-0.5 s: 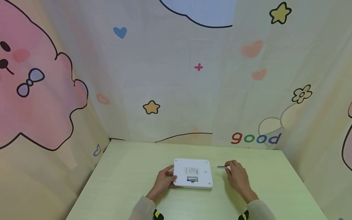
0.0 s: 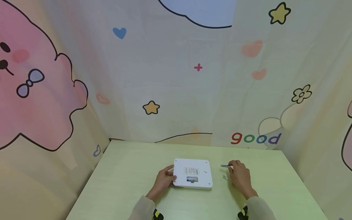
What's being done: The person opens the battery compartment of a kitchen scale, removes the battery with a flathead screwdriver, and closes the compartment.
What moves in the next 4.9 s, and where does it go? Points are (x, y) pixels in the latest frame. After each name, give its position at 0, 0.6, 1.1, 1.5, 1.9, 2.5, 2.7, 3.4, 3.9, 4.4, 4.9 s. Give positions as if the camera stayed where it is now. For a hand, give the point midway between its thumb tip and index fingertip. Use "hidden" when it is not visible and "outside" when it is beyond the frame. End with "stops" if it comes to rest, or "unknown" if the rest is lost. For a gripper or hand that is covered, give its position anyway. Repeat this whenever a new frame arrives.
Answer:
right hand: (227, 163) (228, 164) (228, 167) (228, 167) (227, 165) (222, 162) (220, 163) (210, 167) (203, 171) (198, 174) (196, 175)

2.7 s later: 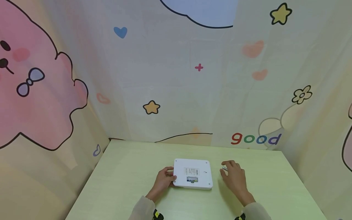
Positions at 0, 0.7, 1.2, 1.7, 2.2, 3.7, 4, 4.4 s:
right hand: (220, 163) (210, 167) (203, 171) (198, 174) (196, 175) (196, 175) (198, 174) (200, 172)

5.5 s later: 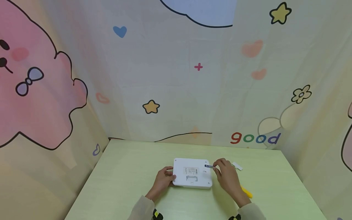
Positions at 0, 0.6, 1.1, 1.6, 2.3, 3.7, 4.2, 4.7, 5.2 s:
blue and silver AAA battery: (209, 166) (216, 164) (222, 165) (225, 167) (225, 170) stops
right hand: (213, 164) (219, 161) (224, 162) (227, 164) (226, 167) (229, 168) (232, 165) (234, 164) (235, 164)

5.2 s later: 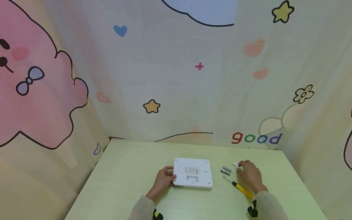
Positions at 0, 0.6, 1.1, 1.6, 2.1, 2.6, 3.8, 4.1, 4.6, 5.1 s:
small white battery cover: (238, 166) (237, 166) (236, 166) (237, 166) (239, 165) (236, 163) (225, 159) (220, 161) (212, 164) (204, 170)
right hand: (236, 165) (234, 164) (234, 166) (236, 164) (237, 163) (234, 160) (225, 158) (221, 160) (213, 163) (205, 168)

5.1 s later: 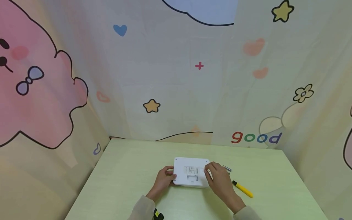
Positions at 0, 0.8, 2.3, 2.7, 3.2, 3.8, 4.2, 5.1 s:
small white battery cover: (204, 169) (193, 176) stops
right hand: (205, 167) (196, 173) (194, 175) (193, 176) (193, 176) (194, 178) (190, 181) (191, 181)

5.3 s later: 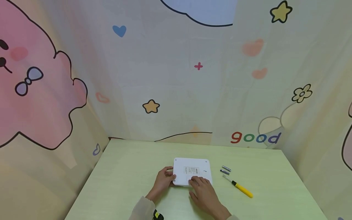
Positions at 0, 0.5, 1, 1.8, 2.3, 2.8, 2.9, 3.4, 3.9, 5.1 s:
left hand: (177, 168) (177, 168) (177, 167) (175, 164) (176, 163) (176, 164) (176, 164) (177, 164) (177, 164) (177, 161)
right hand: (190, 182) (190, 182) (193, 176) (210, 164) (210, 166) (210, 168) (210, 168) (210, 168) (209, 168) (211, 165)

